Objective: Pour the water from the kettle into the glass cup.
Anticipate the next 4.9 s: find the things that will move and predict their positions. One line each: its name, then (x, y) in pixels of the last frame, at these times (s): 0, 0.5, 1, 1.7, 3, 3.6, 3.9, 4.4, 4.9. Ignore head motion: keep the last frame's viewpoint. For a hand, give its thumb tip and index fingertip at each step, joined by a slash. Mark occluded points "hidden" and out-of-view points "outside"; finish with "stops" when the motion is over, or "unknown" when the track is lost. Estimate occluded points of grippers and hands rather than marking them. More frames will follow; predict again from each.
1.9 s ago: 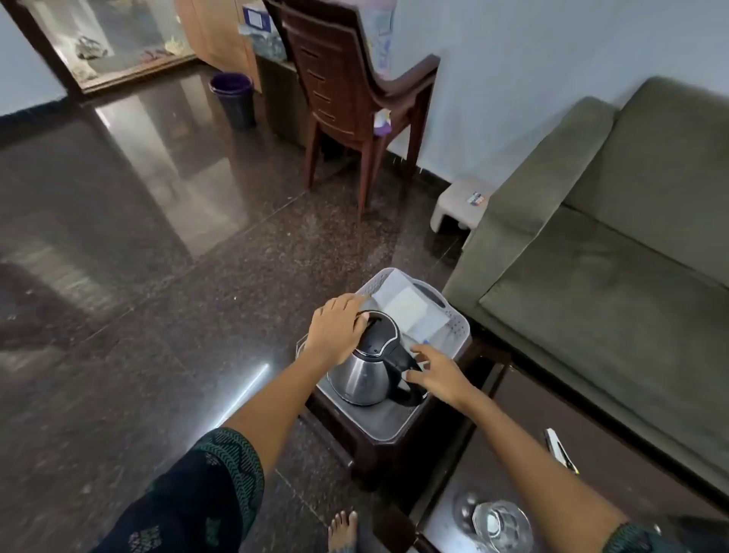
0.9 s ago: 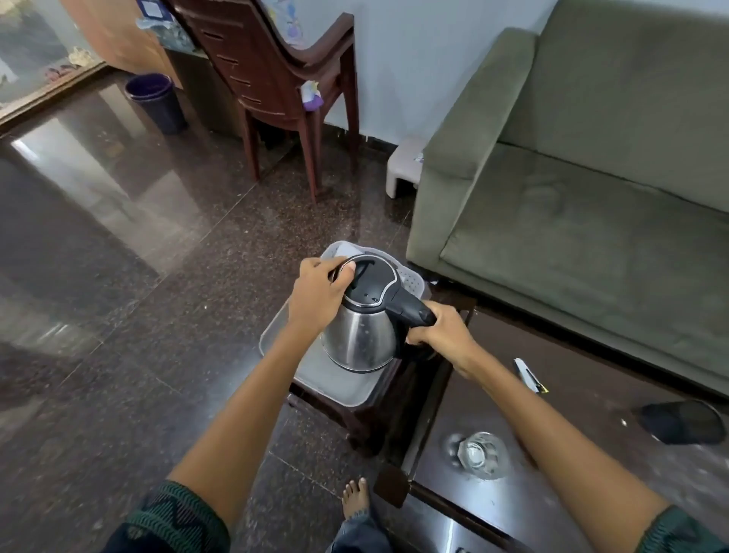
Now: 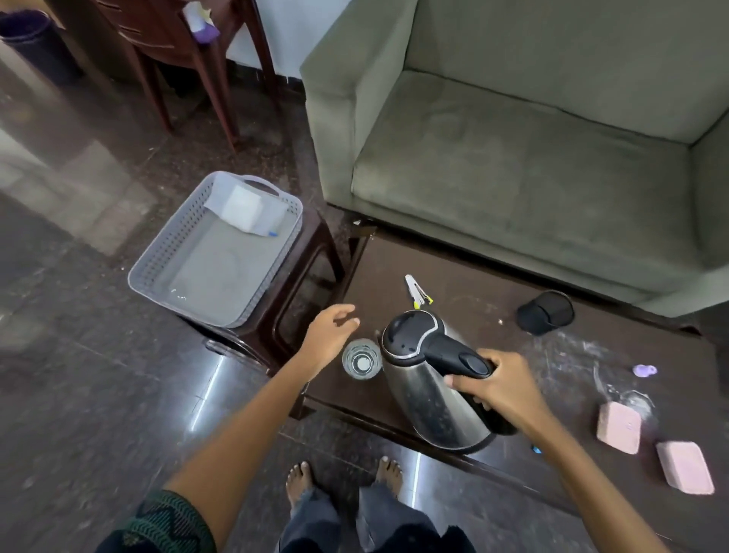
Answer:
steel electric kettle with black handle: (435, 382) (403, 404) (402, 399) (414, 388) (420, 383) (424, 385) stops
left hand: (356, 320)/(354, 308) (348, 380)/(342, 332) (365, 382)/(355, 329) stops
right hand: (442, 383)/(466, 383) (405, 402)/(433, 412) (403, 395)/(429, 405) (407, 376)/(442, 387) (407, 369)/(441, 377) (411, 371)/(446, 378) stops

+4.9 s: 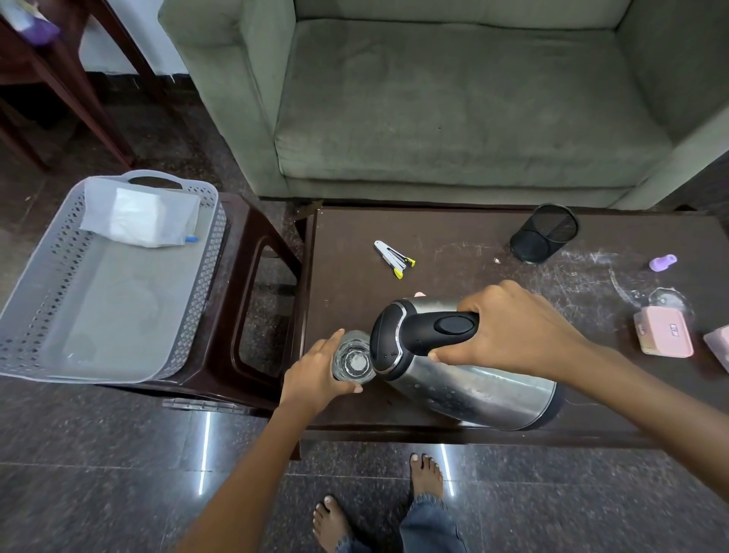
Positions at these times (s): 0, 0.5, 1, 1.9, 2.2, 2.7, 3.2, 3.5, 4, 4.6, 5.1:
steel electric kettle with black handle: (459, 365) (460, 363) (460, 365) (467, 365) (470, 365) (474, 365) (475, 366) (477, 363) (473, 356) stops
right hand: (430, 351)/(487, 341) (431, 347)/(488, 335) (429, 349)/(486, 337) (434, 349)/(488, 338) (438, 349)/(491, 336) (439, 351)/(495, 334) (438, 351)/(494, 334) (437, 349)/(494, 332) (433, 345)/(488, 323) (429, 346)/(483, 325) (428, 346)/(478, 324)

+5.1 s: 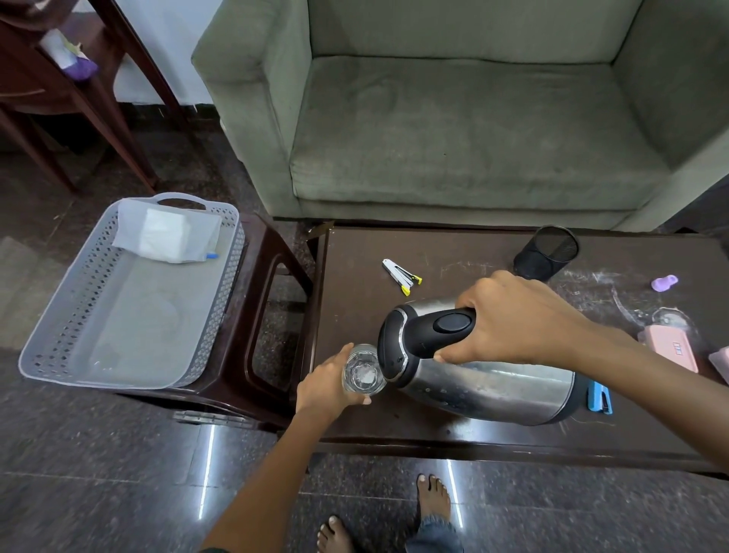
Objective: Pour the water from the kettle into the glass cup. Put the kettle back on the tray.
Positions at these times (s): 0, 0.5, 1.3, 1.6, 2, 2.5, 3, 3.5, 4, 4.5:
steel electric kettle with black handle: (474, 364) (470, 362) (468, 366) (468, 368) (467, 369) (470, 366) (470, 365) (468, 366) (469, 366) (368, 317)
left hand: (372, 399)/(350, 339) (372, 399)/(350, 339) (371, 398)/(350, 338) (371, 398)/(350, 339) (372, 399)/(350, 339) (371, 399)/(350, 339) (372, 399)/(350, 339) (372, 398)/(350, 339) (348, 353)/(337, 342) (264, 257)/(283, 255)
right hand: (433, 354)/(479, 334) (428, 354)/(474, 331) (426, 359)/(472, 338) (426, 358)/(473, 341) (427, 357)/(473, 344) (428, 354)/(471, 336) (431, 352)/(471, 334) (455, 347)/(498, 332) (489, 332)/(530, 327) (375, 251)/(426, 255)

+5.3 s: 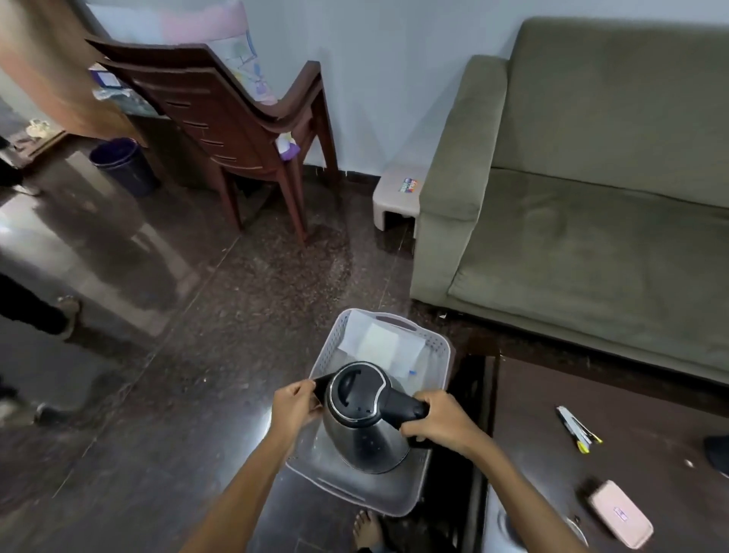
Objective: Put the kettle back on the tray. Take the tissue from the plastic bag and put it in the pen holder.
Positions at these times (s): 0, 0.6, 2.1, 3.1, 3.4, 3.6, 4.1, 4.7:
steel electric kettle with black handle: (364, 417) (365, 430) (350, 422) stops
clear plastic bag with blue zip: (382, 344) (382, 344) (482, 394) outside (699, 499) (689, 498) (679, 487) (686, 478)
left hand: (314, 386)/(326, 387) (347, 342)/(348, 346) (477, 368)/(484, 362) (717, 494)/(705, 486) (710, 493)/(682, 482) (704, 497)/(679, 478) (624, 459)/(603, 438) (711, 485)/(709, 485)
right hand: (404, 433)/(414, 423) (409, 458)/(405, 430) (561, 393)/(562, 392) outside (712, 506)/(710, 504) (694, 505)/(684, 500) outside (718, 494)/(717, 482)

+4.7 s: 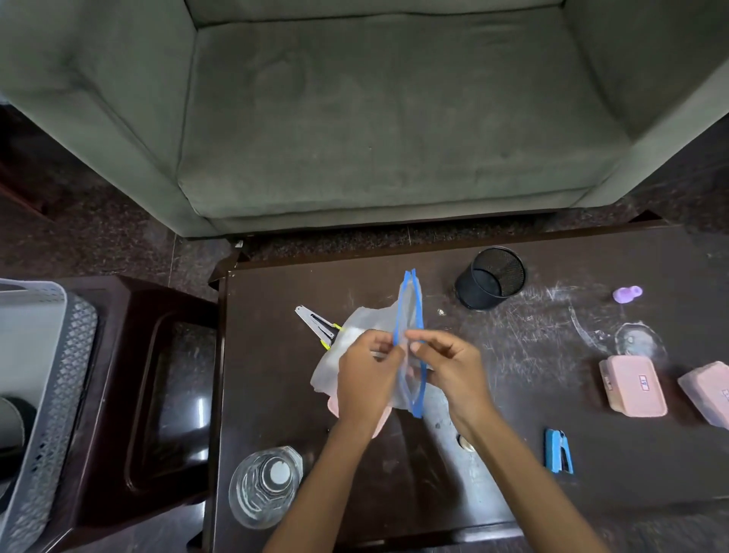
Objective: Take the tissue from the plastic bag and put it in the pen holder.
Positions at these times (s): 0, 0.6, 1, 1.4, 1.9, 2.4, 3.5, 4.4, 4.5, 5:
clear plastic bag with blue zip: (376, 345) (371, 338) (370, 342) (360, 342) (419, 340) (395, 311) (345, 322) stops
white tissue: hidden hidden hidden (360, 344) (473, 326) (458, 314) (414, 325) (421, 347) (422, 346) (436, 337)
left hand: (405, 341)/(402, 342) (341, 328)/(342, 328) (329, 326)/(331, 326) (328, 326)/(334, 331) (382, 334)/(390, 310) (397, 352)/(390, 317) (389, 309)/(392, 308) (408, 319)/(417, 320) (410, 321)/(419, 321) (419, 336)/(410, 319)
right hand: (415, 348)/(405, 336) (395, 341)/(372, 327) (365, 338)/(359, 337) (385, 338)/(381, 338) (486, 331)/(478, 329) (474, 318)/(469, 323) (444, 341)/(437, 340) (429, 330)/(429, 334) (427, 333)/(429, 336) (477, 313)/(462, 314)

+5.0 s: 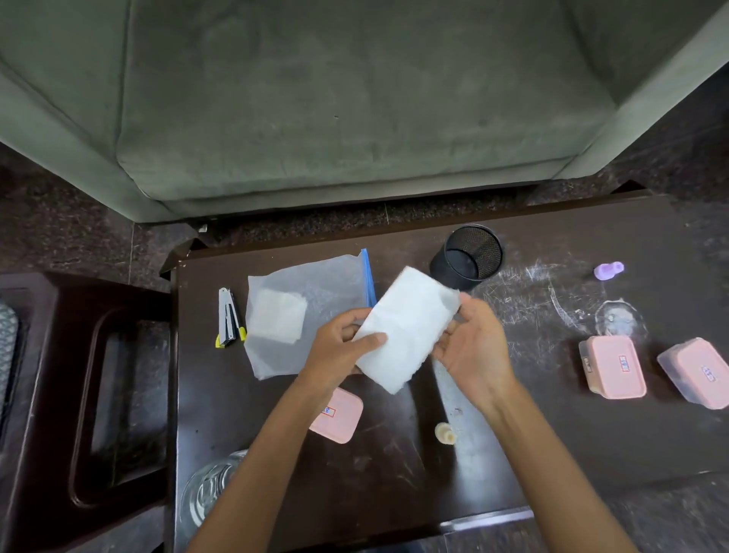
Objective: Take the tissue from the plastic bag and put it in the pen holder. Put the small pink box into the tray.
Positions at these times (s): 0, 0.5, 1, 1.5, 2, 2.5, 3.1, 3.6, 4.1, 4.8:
clear glass cup: (212, 490) (212, 490) (212, 490) (212, 490) (212, 490) (235, 496) (355, 463) (455, 327) (440, 306) (434, 306)
white tissue: (404, 328) (414, 323) (511, 249) (484, 247) (491, 246) stops
black mesh pen holder: (467, 257) (467, 257) (467, 257) (467, 257) (467, 257) (467, 257) (467, 257) (464, 261) (470, 260) (491, 299)
left hand: (385, 328)/(376, 309) (380, 331)/(375, 314) (389, 292)/(405, 284) (411, 284)/(425, 275) (294, 380)/(317, 364) (251, 534)/(251, 447) (353, 494)/(379, 411) (456, 358)/(463, 288) (447, 337)/(450, 254) (450, 337)/(413, 268)
right hand: (448, 300)/(431, 302) (455, 319)/(454, 306) (569, 239)/(549, 224) (519, 237)/(512, 216) (389, 371)/(377, 351) (296, 492)/(281, 454) (457, 385)/(473, 354) (456, 294)/(508, 253) (449, 274)/(493, 247) (475, 317)/(515, 281)

